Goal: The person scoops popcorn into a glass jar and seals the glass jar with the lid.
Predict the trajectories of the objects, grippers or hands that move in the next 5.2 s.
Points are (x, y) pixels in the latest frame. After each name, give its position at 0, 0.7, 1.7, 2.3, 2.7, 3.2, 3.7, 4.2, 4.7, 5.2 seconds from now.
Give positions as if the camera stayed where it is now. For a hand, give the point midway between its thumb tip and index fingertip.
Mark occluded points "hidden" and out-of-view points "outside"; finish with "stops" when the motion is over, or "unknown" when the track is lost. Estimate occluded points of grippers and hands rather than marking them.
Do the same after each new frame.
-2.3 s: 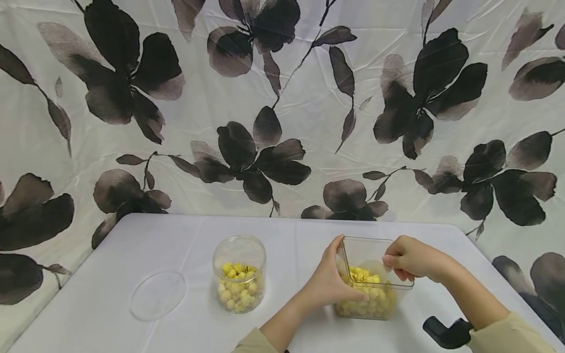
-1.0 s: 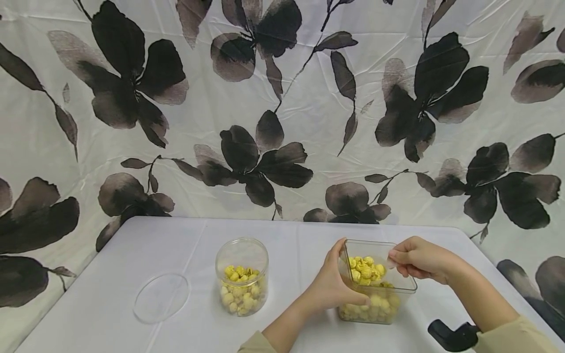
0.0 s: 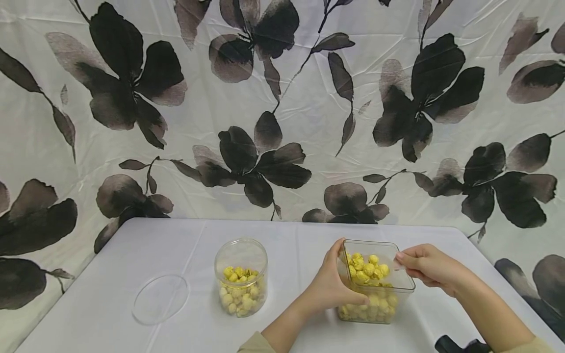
translucent plastic scoop: (373, 270) (374, 269) (377, 267) (378, 266) (379, 265) (382, 266) (383, 266) (384, 265) stops
right hand: (385, 261) (389, 261) (396, 263) (397, 263) (399, 262) (401, 263) (403, 263) (406, 263) (408, 262) (411, 261)

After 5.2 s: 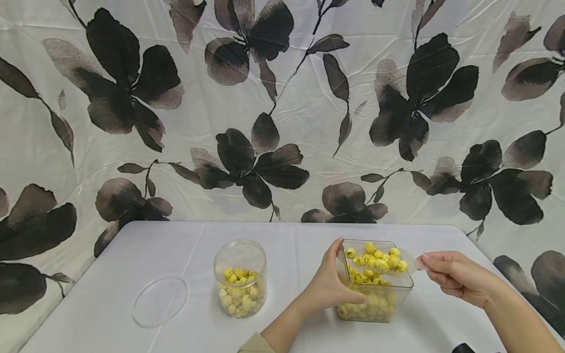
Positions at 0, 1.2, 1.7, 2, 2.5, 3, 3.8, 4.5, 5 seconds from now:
translucent plastic scoop: (386, 262) (391, 259) (391, 256) (391, 255) (389, 249) (385, 243) (372, 238) (345, 233) (318, 232)
right hand: (408, 260) (413, 257) (414, 256) (414, 253) (413, 249) (407, 243) (393, 237) (366, 229) (338, 225)

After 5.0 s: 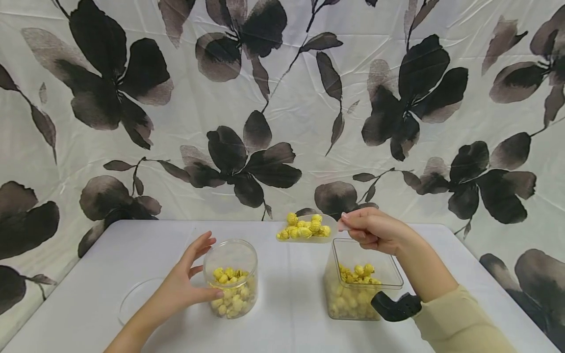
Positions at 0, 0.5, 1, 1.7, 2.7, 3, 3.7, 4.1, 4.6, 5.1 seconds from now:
translucent plastic scoop: (310, 231) (282, 244) (262, 250) (256, 248) (250, 246) (258, 242) (293, 226) (313, 216) (336, 215) (358, 212)
right hand: (331, 225) (302, 234) (280, 236) (265, 233) (264, 231) (277, 229) (315, 223) (337, 218) (358, 217) (377, 217)

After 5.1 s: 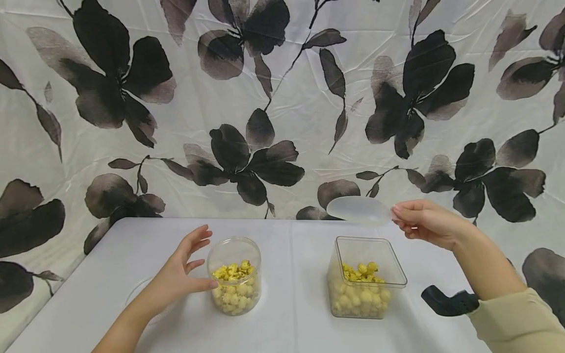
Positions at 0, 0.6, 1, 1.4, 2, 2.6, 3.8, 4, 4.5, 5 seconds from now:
translucent plastic scoop: (361, 211) (377, 212) (389, 215) (389, 232) (377, 253) (357, 263) (362, 267) (366, 269) (369, 268) (372, 271)
left hand: (209, 251) (216, 232) (254, 239) (290, 250) (329, 261) (339, 257) stops
right hand: (381, 216) (399, 217) (410, 220) (404, 228) (382, 241) (355, 254) (369, 254) stops

